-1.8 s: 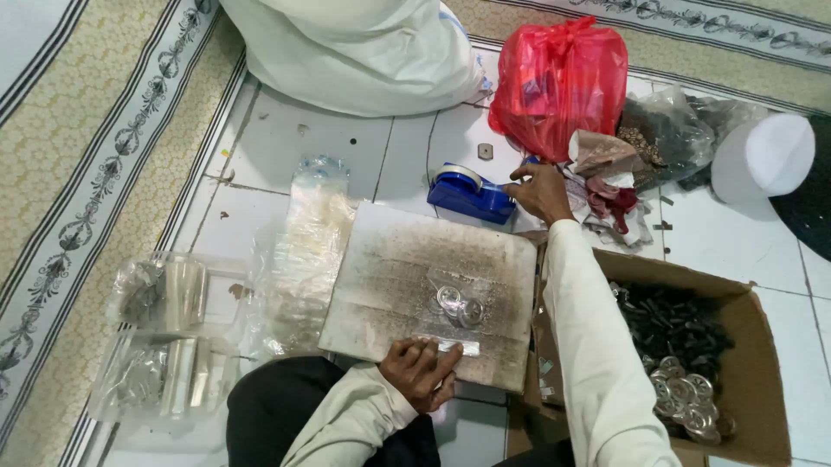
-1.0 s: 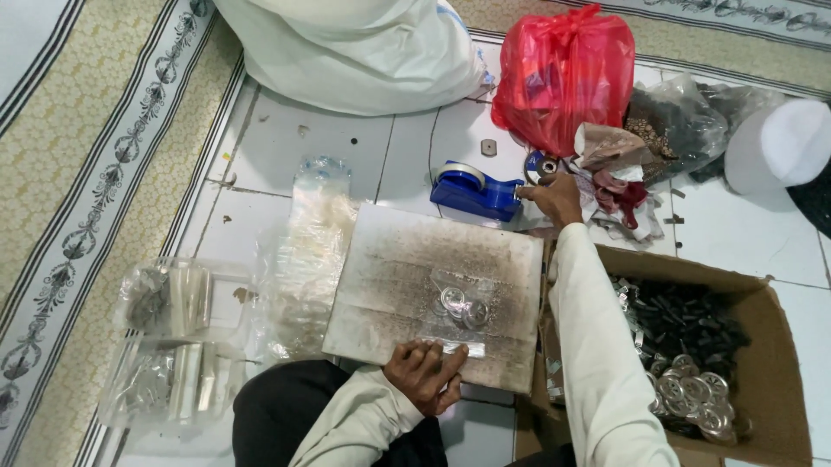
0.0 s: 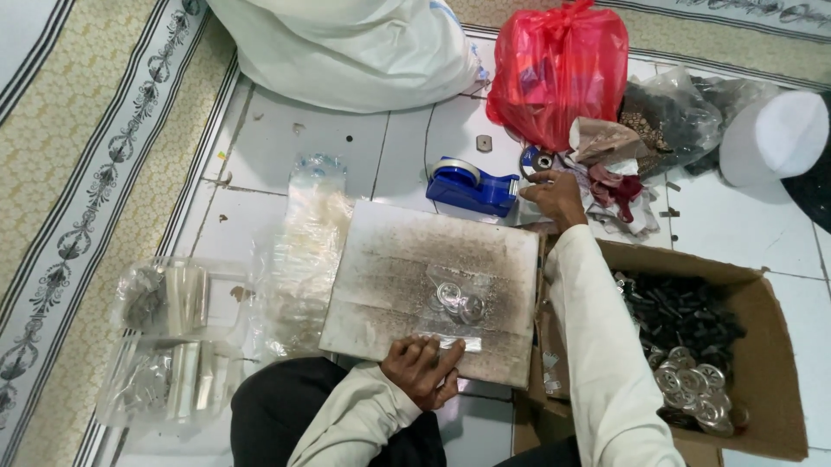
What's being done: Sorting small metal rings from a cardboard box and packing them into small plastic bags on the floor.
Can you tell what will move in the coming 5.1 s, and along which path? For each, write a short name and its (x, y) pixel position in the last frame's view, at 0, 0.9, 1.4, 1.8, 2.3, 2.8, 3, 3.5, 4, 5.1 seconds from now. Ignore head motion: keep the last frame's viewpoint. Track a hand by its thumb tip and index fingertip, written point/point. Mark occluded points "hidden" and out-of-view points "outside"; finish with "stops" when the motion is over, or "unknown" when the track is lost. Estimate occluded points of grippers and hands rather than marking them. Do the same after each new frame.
small clear plastic bag of metal rings: (458, 309) (458, 309) (458, 309) (458, 309) (458, 309) (458, 309) (458, 309) (458, 309) (466, 301) (489, 290)
left hand: (453, 369)/(462, 342) (457, 370)/(465, 342) (460, 371)/(464, 348) (460, 371)/(461, 350) (462, 371)/(459, 352) (461, 369)/(451, 359) (459, 369)/(461, 348) (456, 370)/(465, 343) (458, 340)/(458, 336) (451, 269)/(439, 258)
right hand: (518, 194)/(528, 180) (487, 269)/(481, 261) (462, 337)/(439, 301) (455, 338)/(450, 310) (451, 342)/(450, 314) (456, 327)/(459, 300) (459, 321)/(470, 289) (484, 306)/(488, 300) (487, 331)/(494, 333) (492, 323)/(503, 322)

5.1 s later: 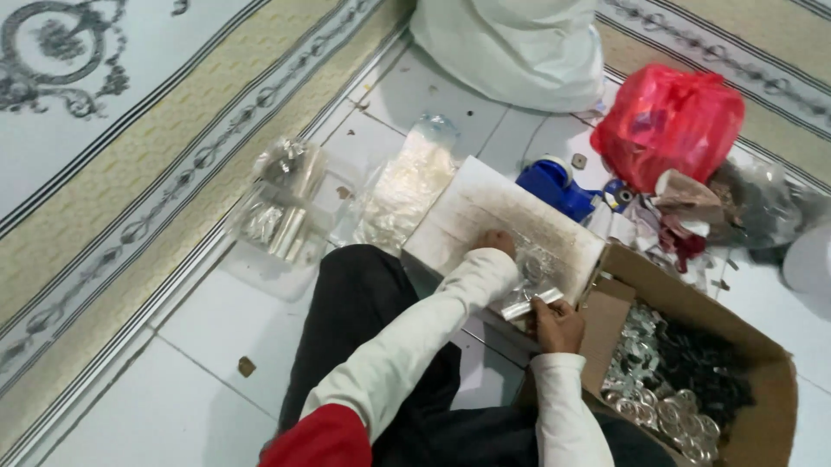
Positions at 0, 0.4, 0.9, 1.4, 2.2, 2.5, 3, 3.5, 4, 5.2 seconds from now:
small clear plastic bag of metal rings: (534, 282) (546, 275) (539, 270) (435, 239) (289, 212) (280, 227) stops
left hand: (506, 254)/(499, 241) (495, 239)/(489, 233) (499, 238)/(496, 238) (421, 202)/(415, 206) (263, 206)/(255, 204) (382, 233)/(381, 225) (445, 262)/(456, 254) (451, 258)/(455, 255) (654, 376)/(661, 371) (674, 404)/(680, 405)
right hand: (533, 300)/(540, 305) (542, 294)/(547, 298) (537, 287)/(543, 295) (429, 246)/(441, 253) (294, 234)/(303, 227) (366, 262)/(368, 253) (502, 319)/(511, 302) (508, 321)/(519, 308) (720, 392)/(727, 386) (723, 427)/(724, 422)

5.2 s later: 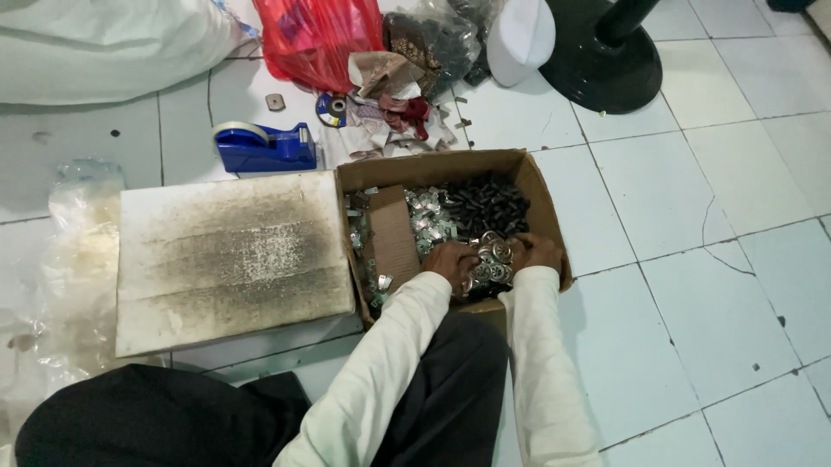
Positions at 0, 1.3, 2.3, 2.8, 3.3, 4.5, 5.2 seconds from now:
silver metal ring: hidden hidden hidden hidden hidden (419, 253) (222, 273)
silver metal ring: hidden hidden hidden hidden (492, 243) (492, 243) (259, 259)
left hand: (475, 259)/(480, 255) (226, 260)/(213, 247) (466, 252)/(463, 249) (473, 287)/(468, 267) (470, 276)/(484, 263) (417, 245)/(416, 241) (218, 261)/(207, 248)
right hand: (517, 243)/(517, 238) (352, 234)/(348, 222) (484, 274)/(485, 267) (496, 247)/(498, 245) (499, 245)/(501, 245) (500, 238)/(507, 232) (307, 253)/(307, 239)

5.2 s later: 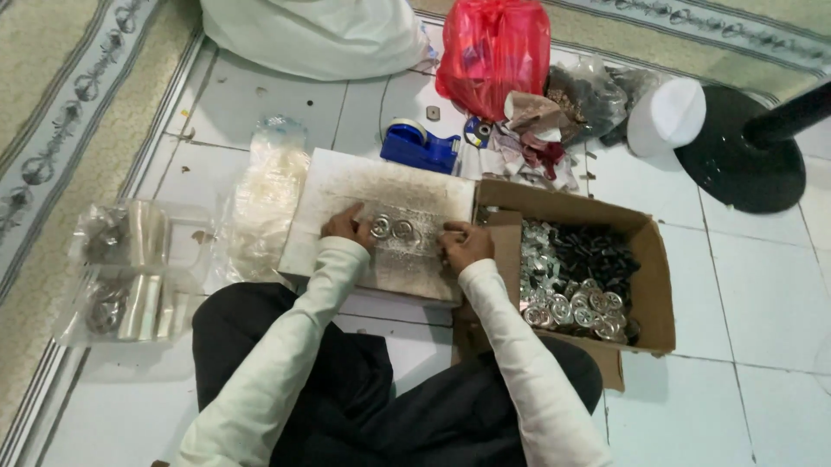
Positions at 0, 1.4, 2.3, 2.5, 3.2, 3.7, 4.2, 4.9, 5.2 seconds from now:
silver metal ring: hidden hidden (533, 267) (463, 253) (392, 233) stops
silver metal ring: hidden (593, 291) (574, 264) (512, 260) (455, 249) (415, 241) stops
silver metal ring: hidden hidden hidden hidden hidden hidden hidden (561, 297) (554, 270)
left hand: (368, 222)/(361, 209) (559, 304)/(564, 302) (528, 261)/(527, 263) (455, 251)/(452, 247) (445, 246)/(446, 236) (535, 310)/(537, 302) (539, 312)/(542, 306) (559, 295)/(563, 290) (544, 269)/(544, 266)
right hand: (445, 238)/(446, 227) (584, 294)/(591, 286) (577, 263)/(584, 263) (521, 261)/(524, 257) (541, 253)/(539, 242) (565, 313)/(562, 297) (570, 297)/(575, 289) (596, 288)/(603, 284) (605, 279)/(606, 279)

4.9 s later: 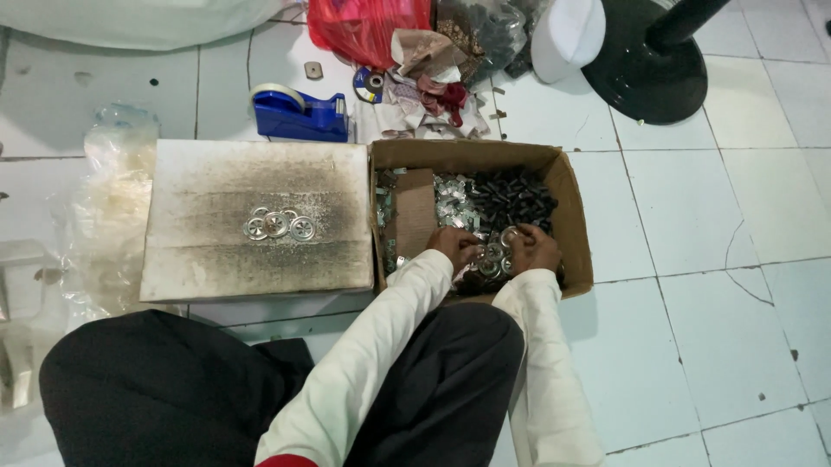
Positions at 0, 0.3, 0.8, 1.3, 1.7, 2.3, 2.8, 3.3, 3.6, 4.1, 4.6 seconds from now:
silver metal ring: (478, 250) (465, 225) (356, 236) (271, 226) (267, 227) (267, 227) (267, 227) (267, 227) (267, 227) (267, 227) hidden
silver metal ring: (512, 237) (503, 224) (441, 228) (306, 225) (306, 225) (306, 225) (306, 225) (306, 225) (306, 225) hidden hidden
silver metal ring: hidden hidden hidden hidden hidden hidden hidden hidden (479, 240) (325, 236) hidden
silver metal ring: hidden hidden hidden hidden hidden hidden hidden hidden (532, 232) (390, 231) hidden
left hand: (476, 248)/(480, 243) (456, 225)/(457, 221) (346, 232)/(345, 227) (259, 222)/(237, 209) (436, 245)/(438, 239) (472, 253)/(470, 256) (483, 268)/(484, 261) (479, 254)/(481, 249) (471, 235)/(474, 233) (323, 242)/(320, 235) (302, 224)/(292, 213)
right hand: (511, 234)/(518, 228) (514, 224)/(517, 224) (447, 229)/(451, 222) (355, 230)/(361, 219) (491, 238)/(485, 227) (506, 270)/(496, 246) (518, 247)/(521, 244) (527, 239)/(540, 244) (539, 229)/(544, 229) (396, 235)/(402, 224) (401, 229)/(402, 220)

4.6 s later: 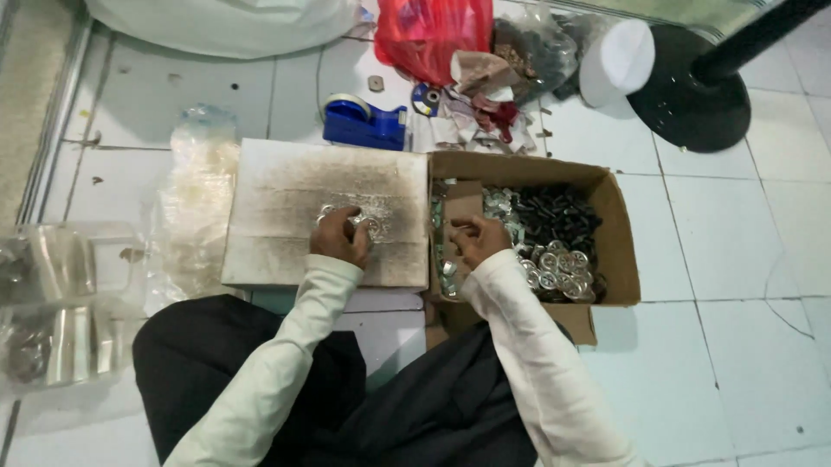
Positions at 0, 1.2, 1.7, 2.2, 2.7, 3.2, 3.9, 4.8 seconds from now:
silver metal ring: hidden hidden (534, 246) (443, 237) (331, 228) (346, 233) stops
silver metal ring: hidden hidden (572, 248) (502, 229) (376, 232) stops
left hand: (366, 222)/(358, 212) (531, 270)/(532, 267) (523, 242)/(523, 242) (436, 235)/(435, 232) (336, 225)/(319, 213) (515, 261)/(518, 256) (537, 270)/(541, 262) (516, 239)/(513, 232)
right hand: (454, 233)/(455, 225) (551, 266)/(556, 258) (579, 247)/(580, 243) (509, 231)/(514, 227) (416, 241)/(419, 233) (556, 265)/(561, 256) (558, 278)/(560, 274) (568, 240)/(575, 239)

